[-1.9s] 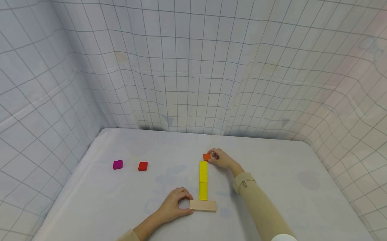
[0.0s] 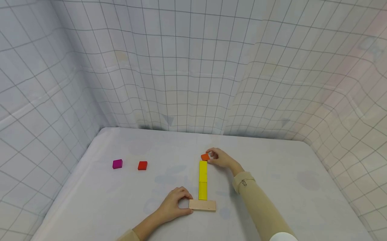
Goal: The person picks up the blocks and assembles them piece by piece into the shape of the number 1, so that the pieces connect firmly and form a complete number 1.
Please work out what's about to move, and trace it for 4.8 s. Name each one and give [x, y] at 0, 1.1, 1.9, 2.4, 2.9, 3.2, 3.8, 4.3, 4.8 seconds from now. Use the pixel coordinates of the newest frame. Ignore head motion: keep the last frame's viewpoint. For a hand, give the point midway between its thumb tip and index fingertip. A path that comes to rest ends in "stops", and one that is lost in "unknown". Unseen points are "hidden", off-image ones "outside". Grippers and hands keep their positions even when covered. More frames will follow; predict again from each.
left hand: [187, 205] [187, 205] [185, 199] [171, 185] [147, 174] [132, 170] [116, 168] [112, 167] [112, 165]

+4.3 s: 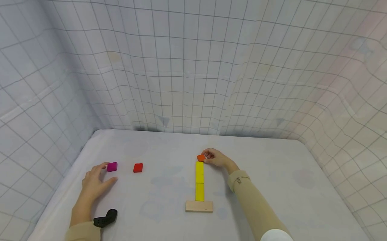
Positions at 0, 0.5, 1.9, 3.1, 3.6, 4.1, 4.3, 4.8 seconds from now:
magenta square block: [112, 167] [112, 167] [112, 166] [110, 165] [113, 162] [123, 157] [128, 154] [139, 151]
left hand: [107, 170] [106, 168] [105, 166] [103, 166] [106, 163] [117, 158] [121, 156] [132, 152]

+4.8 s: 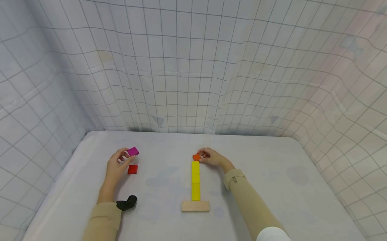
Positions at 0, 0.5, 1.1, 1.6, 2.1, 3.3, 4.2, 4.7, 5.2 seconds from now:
magenta square block: [133, 152] [148, 151] [165, 152] [175, 154] [183, 157] [189, 158] stops
left hand: [126, 153] [141, 152] [159, 153] [169, 155] [177, 157] [181, 159] stops

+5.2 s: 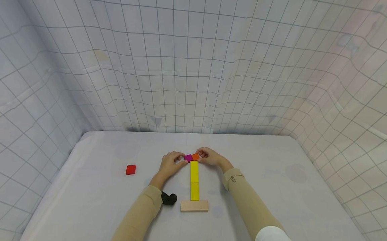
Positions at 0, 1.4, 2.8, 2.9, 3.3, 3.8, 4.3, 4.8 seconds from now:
left hand: [180, 159] [180, 159] [159, 158] [156, 159] [140, 161] [127, 164] [124, 168] [124, 169]

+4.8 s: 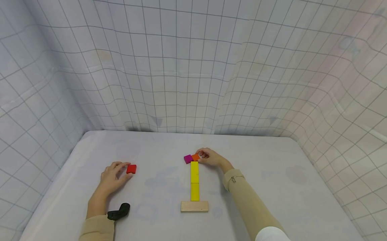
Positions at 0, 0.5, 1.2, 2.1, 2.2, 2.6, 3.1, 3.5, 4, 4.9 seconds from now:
red square block: [131, 169] [132, 169] [134, 166] [155, 164] [157, 163] [165, 163] [172, 163] [177, 164] [179, 163] [182, 163]
left hand: [125, 169] [125, 169] [127, 166] [148, 165] [151, 165] [158, 164] [166, 164] [171, 165] [174, 164] [176, 163]

